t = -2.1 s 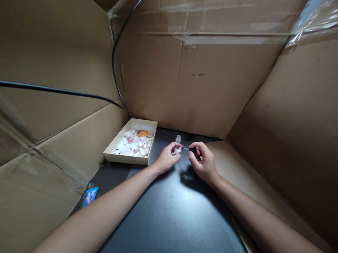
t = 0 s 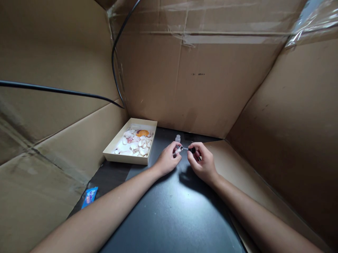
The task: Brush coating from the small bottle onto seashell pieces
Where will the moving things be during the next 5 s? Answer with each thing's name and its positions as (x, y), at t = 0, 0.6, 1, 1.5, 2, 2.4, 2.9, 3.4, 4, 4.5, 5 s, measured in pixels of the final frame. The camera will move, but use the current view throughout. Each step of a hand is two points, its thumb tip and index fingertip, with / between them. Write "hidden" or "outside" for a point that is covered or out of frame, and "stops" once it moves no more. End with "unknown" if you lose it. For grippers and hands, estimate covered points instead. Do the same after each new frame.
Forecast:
left hand: (180, 155)/(182, 148) (179, 154)/(182, 145) (180, 156)/(182, 145) (179, 156)/(181, 144) (180, 155)/(181, 145) (181, 156)/(180, 146) (180, 155)/(182, 147) (180, 153)/(181, 147) (175, 151)/(179, 148) (177, 150)/(178, 148) (174, 147)/(179, 146)

